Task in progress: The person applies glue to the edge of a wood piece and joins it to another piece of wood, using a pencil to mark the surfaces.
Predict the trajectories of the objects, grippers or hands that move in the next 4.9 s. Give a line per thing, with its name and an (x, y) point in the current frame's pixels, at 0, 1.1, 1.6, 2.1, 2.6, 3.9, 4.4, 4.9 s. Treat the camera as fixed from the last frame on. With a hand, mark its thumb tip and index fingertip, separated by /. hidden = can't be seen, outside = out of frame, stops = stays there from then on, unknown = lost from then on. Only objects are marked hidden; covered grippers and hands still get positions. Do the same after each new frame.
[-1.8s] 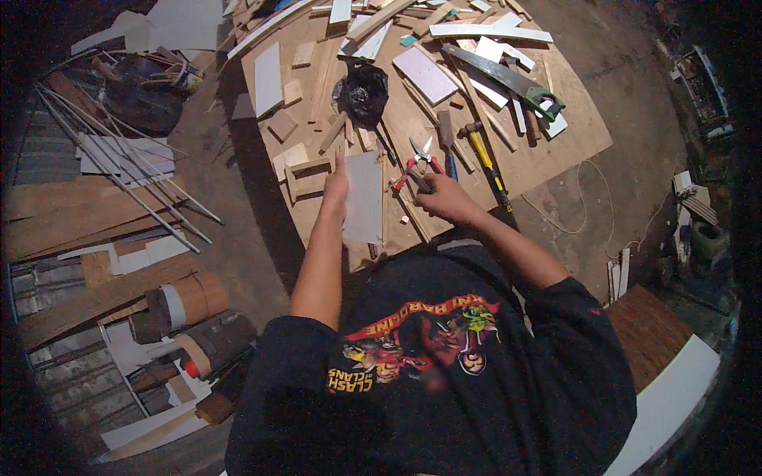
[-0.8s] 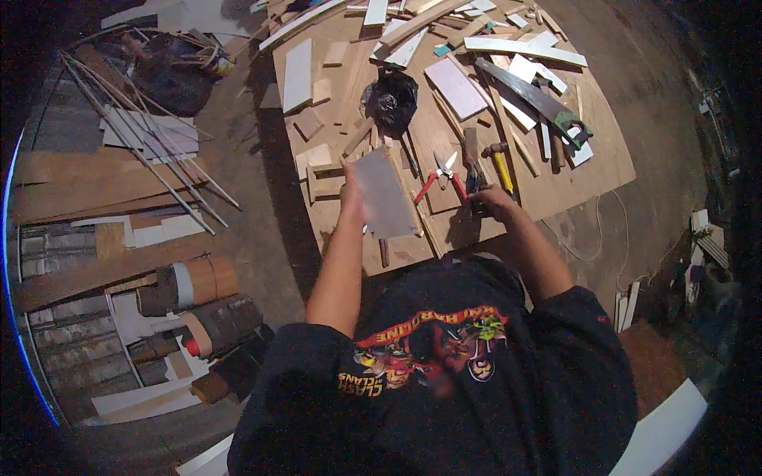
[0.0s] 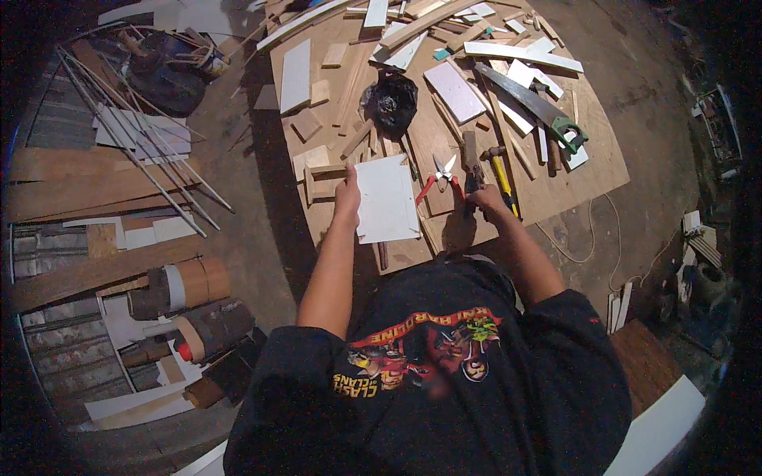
white-faced plywood panel with wooden edging: (386, 200) (398, 203) (393, 208) (387, 210) (387, 213) (391, 212) (387, 215) (392, 224)
dark-handled pliers: (472, 190) (463, 183) (442, 191) (439, 192) (442, 193) (441, 191) (438, 198) (442, 213)
left hand: (348, 163)/(359, 180) (382, 181)/(382, 182) (377, 185)/(376, 182) (374, 188)/(370, 184) (380, 189)/(376, 186) (375, 184)/(381, 182) (379, 183)/(382, 184) (382, 179)/(379, 191)
right hand: (468, 196)/(473, 199) (456, 195)/(458, 195) (446, 209)/(451, 197) (451, 207)/(456, 195) (457, 212)/(453, 201) (440, 203)/(434, 185) (448, 212)/(449, 198) (455, 228)/(455, 221)

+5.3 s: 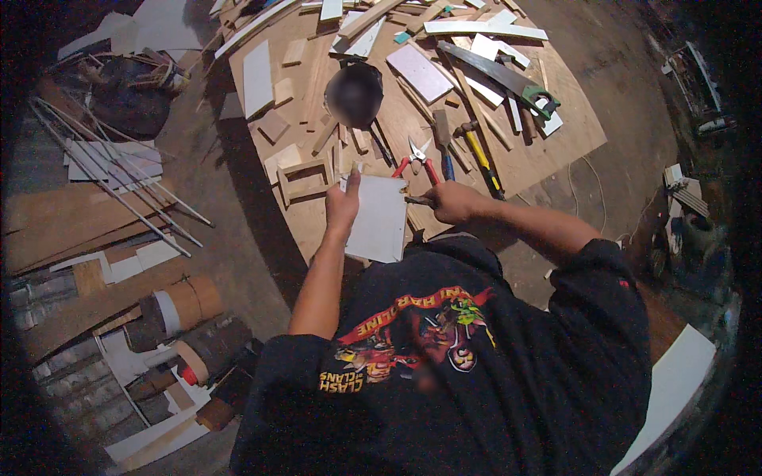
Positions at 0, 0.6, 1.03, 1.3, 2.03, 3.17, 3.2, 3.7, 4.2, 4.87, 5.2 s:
white-faced plywood panel with wooden edging: (375, 218) (373, 218) (366, 206) (359, 210) (361, 215) (354, 211) (355, 211) (364, 210) (371, 222) (368, 216) (347, 195)
dark-handled pliers: (426, 202) (420, 201) (413, 183) (422, 203) (414, 202) (395, 202) (396, 201) (407, 196) (421, 213) (402, 201) (408, 187)
left hand: (356, 168)/(353, 176) (360, 170)/(367, 187) (336, 163)/(343, 179) (331, 162)/(358, 172) (335, 170)/(342, 187) (311, 165)/(340, 179) (311, 165)/(339, 179) (328, 163)/(334, 188) (349, 167)/(344, 185) (357, 159)/(372, 179) (316, 148)/(327, 163)
right hand: (443, 209)/(431, 204) (431, 210)/(428, 205) (426, 196)/(422, 191) (417, 219)/(433, 217) (416, 218)/(423, 209) (421, 200)/(418, 177) (423, 201)/(418, 174) (432, 198)/(434, 185) (446, 226)/(439, 215) (412, 213)/(398, 203) (420, 202)/(415, 191)

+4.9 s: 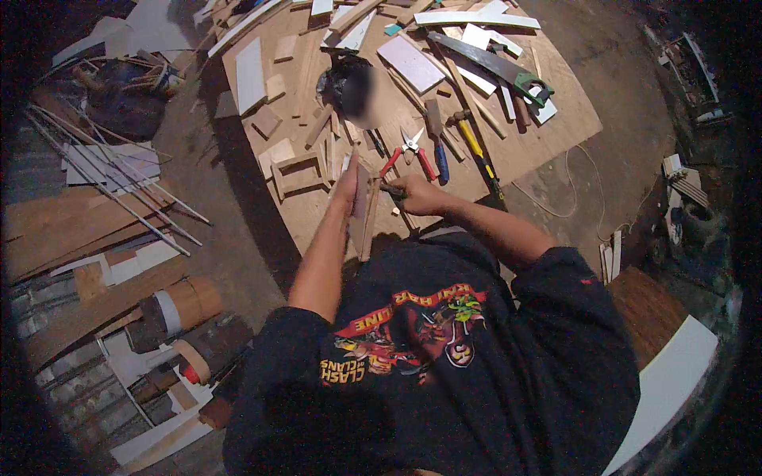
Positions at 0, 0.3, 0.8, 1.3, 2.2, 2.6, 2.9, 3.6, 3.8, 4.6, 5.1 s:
white-faced plywood panel with wooden edging: (363, 207) (342, 187) (352, 190) (356, 193) (361, 204) (355, 208) (351, 210) (355, 203) (352, 201) (348, 195) (362, 208)
dark-handled pliers: (396, 192) (402, 177) (398, 179) (400, 169) (410, 194) (400, 195) (390, 194) (397, 184) (395, 182) (395, 182) (416, 183)
left hand: (351, 150)/(367, 170) (310, 141)/(322, 156) (325, 140)/(328, 158) (331, 139)/(333, 165) (351, 145)/(340, 168) (343, 148)/(334, 172) (337, 157)/(346, 179) (339, 147)/(329, 166) (335, 146)/(324, 162) (313, 163)/(319, 180) (331, 168)/(327, 187)
right hand: (406, 203)/(392, 194) (414, 192)/(409, 181) (408, 186)/(416, 184) (414, 178)/(419, 173) (427, 207)/(424, 204) (403, 212)/(404, 203) (391, 209)/(394, 199) (413, 196)/(414, 195) (410, 193)/(414, 192) (388, 190)/(399, 190) (417, 192)/(428, 190)

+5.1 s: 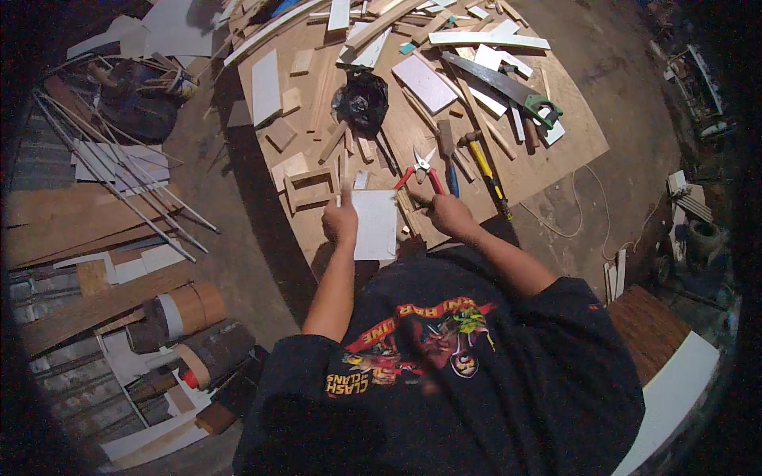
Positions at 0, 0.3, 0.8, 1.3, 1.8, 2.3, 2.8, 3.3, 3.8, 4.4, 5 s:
white-faced plywood panel with wooden edging: (373, 225) (365, 209) (376, 212) (381, 233) (381, 217) (365, 211) (356, 207) (333, 197) (314, 187) (306, 191) (330, 218)
dark-handled pliers: (426, 202) (457, 175) (463, 167) stops
red-handled snips: (421, 168) (421, 168) (421, 168) (421, 168) (421, 168) (417, 169) (426, 171) (393, 205) (365, 208) (373, 211) (377, 208)
left hand: (345, 185)/(339, 203) (319, 181)/(336, 192) (327, 183)/(350, 185) (332, 195)/(356, 192) (342, 190)/(373, 192) (309, 214)/(326, 197) (297, 213)/(313, 196) (269, 206)/(280, 181) (257, 198)/(273, 167) (243, 185)/(267, 154) (297, 157)/(333, 143)
right hand: (427, 211)/(438, 209) (462, 182)/(466, 181) (374, 176)/(381, 180) (364, 198)/(378, 195) (405, 175)/(411, 162) (397, 183)/(434, 161) (421, 180)/(436, 174) (395, 229)/(396, 198) (376, 236)/(378, 189) (400, 228)/(386, 180) (403, 204)/(385, 179)

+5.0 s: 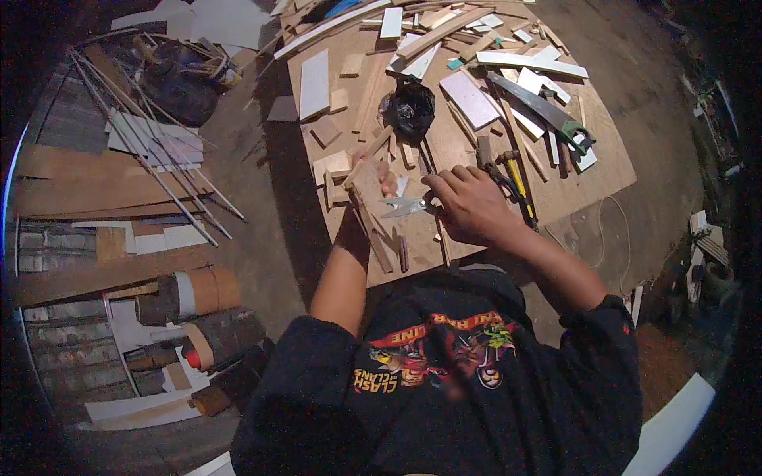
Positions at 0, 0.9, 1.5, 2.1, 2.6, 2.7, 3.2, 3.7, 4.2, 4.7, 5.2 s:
white-faced plywood panel with wooden edging: (369, 214) (405, 218) (417, 234) (432, 235) (442, 243) (437, 242) (430, 246) (446, 227) (458, 224) (465, 225) (465, 232)
dark-handled pliers: (499, 178) (499, 178) (490, 177) (489, 197) (487, 201) (483, 205) (485, 236) (524, 239) (516, 215) (521, 210) (519, 223)
red-handled snips: (421, 205) (484, 198) (450, 181) stops
left hand: (344, 150)/(380, 143) (372, 183)/(402, 181) (377, 205)/(397, 200) (385, 217)/(406, 214) (438, 220)/(450, 226) (434, 223)/(460, 233) (405, 228)/(406, 216) (431, 224)/(421, 214) (448, 227)/(438, 221) (456, 232)/(447, 224) (453, 241)/(451, 229)
right hand: (444, 206)/(430, 180) (474, 210)/(493, 199) (481, 183)/(496, 172) (479, 189)/(491, 188) (472, 213)/(461, 183) (464, 216)/(453, 196) (464, 216)/(466, 220) (513, 246)/(511, 246) (504, 227)/(508, 229) (517, 224)/(519, 229) (525, 241)/(510, 248)

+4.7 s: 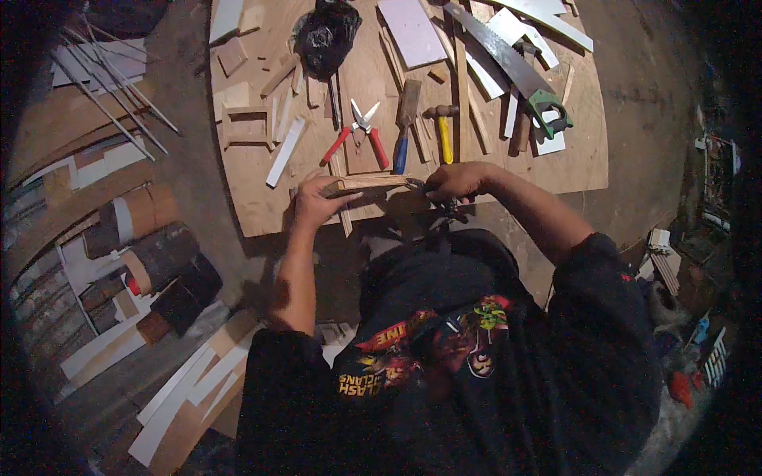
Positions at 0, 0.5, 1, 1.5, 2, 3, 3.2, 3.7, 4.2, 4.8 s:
white-faced plywood panel with wooden edging: (367, 186) (364, 195) (367, 201) (366, 205) (364, 188) (355, 185) (341, 181) (320, 174) (320, 161) (313, 153)
dark-handled pliers: (432, 194) (426, 209) (428, 217) (420, 219) (407, 200) (401, 140) (388, 133) (396, 149) (380, 169) (397, 155)
left hand: (353, 193)/(344, 181) (349, 203)/(347, 189) (349, 207)/(346, 197) (349, 213)/(346, 199) (349, 201)/(342, 187) (343, 176)/(335, 162) (329, 172)/(326, 163) (311, 176)/(296, 166) (307, 178)/(295, 166) (298, 173)/(290, 158)
right hand: (430, 200)/(436, 203) (436, 223)/(420, 220) (423, 222)/(422, 233) (425, 243)/(430, 248) (400, 215)/(397, 214) (424, 139)/(410, 125) (411, 141)/(399, 124) (407, 169)/(396, 157) (384, 193)/(377, 177) (401, 177)/(400, 162)

